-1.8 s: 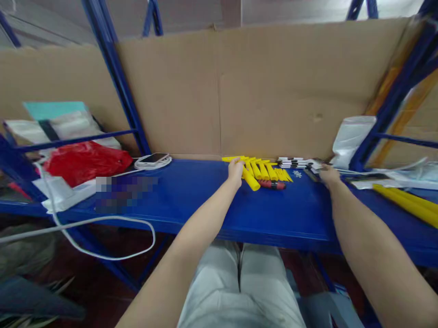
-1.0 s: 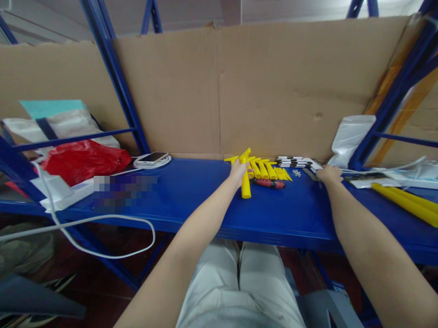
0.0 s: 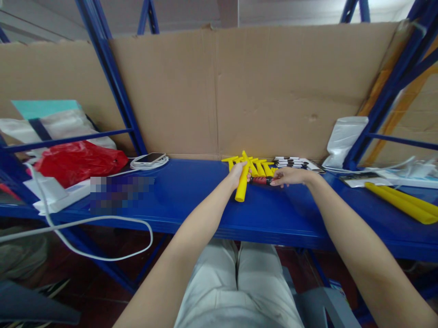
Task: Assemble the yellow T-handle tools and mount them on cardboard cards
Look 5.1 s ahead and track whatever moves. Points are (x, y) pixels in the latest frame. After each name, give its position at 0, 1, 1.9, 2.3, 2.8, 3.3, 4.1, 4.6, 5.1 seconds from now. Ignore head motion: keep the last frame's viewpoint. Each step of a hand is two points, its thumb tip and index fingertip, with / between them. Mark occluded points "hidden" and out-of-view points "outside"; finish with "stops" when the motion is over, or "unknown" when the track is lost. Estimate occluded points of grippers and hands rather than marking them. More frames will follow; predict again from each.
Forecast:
red and black screwdriver: (262, 180) (283, 152) (284, 151) (285, 152) (281, 152) (282, 152) stops
right hand: (266, 186)/(276, 184) (299, 133)/(304, 143) (300, 136)/(304, 142) (306, 138)/(302, 142) (298, 138)/(297, 144) (297, 136)/(298, 144) (299, 135)/(300, 145) (302, 135)/(304, 145) (303, 135)/(304, 145)

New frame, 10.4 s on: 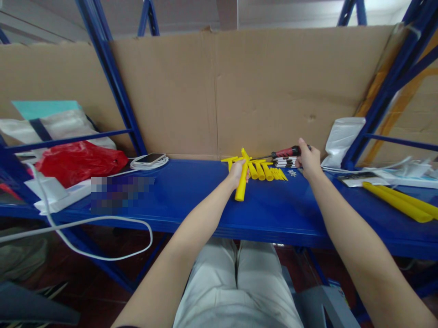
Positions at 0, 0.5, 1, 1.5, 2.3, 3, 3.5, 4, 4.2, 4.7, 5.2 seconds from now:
red and black screwdriver: (283, 153) (283, 154) (283, 158) (258, 174) (258, 182) stops
left hand: (244, 160)/(249, 164) (243, 159)/(249, 165) (245, 159)/(250, 164) (245, 159)/(250, 164) (256, 162)/(259, 168) stops
right hand: (298, 135)/(299, 147) (296, 139)/(298, 148) (298, 144)/(300, 147) (265, 170)/(273, 174) (263, 164)/(266, 164) (265, 165)/(268, 165) (299, 170)/(297, 172) (298, 175)/(296, 175) (292, 167)/(290, 170) (272, 158)/(269, 158) (270, 160)/(269, 157)

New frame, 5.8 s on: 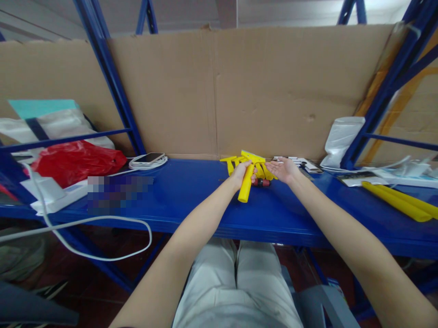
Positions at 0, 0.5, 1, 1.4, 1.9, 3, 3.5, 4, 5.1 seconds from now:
red and black screwdriver: (258, 182) (258, 182) (258, 182) (258, 182) (255, 183) (260, 167) (285, 155) (288, 151) (283, 152)
left hand: (251, 161)/(256, 164) (249, 160)/(252, 163) (248, 161)/(252, 164) (249, 164)/(247, 158) (249, 165)/(241, 157) (247, 161)/(238, 153) (250, 167)/(242, 158) (254, 168)/(248, 158) (254, 167)/(246, 159)

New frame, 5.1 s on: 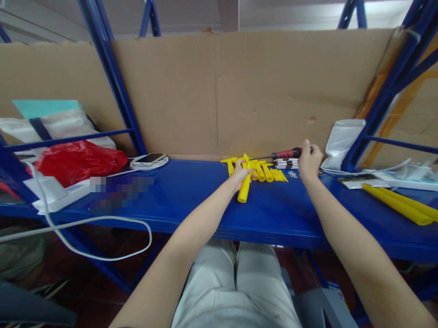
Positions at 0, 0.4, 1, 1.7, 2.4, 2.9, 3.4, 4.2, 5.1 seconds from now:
right hand: (305, 138)/(301, 149) (299, 137)/(298, 146) (304, 135)/(301, 147) (298, 139)/(297, 151) (296, 142)/(297, 150) (296, 139)/(299, 149) (297, 141)/(299, 150) (296, 140)/(299, 151) (300, 140)/(302, 151)

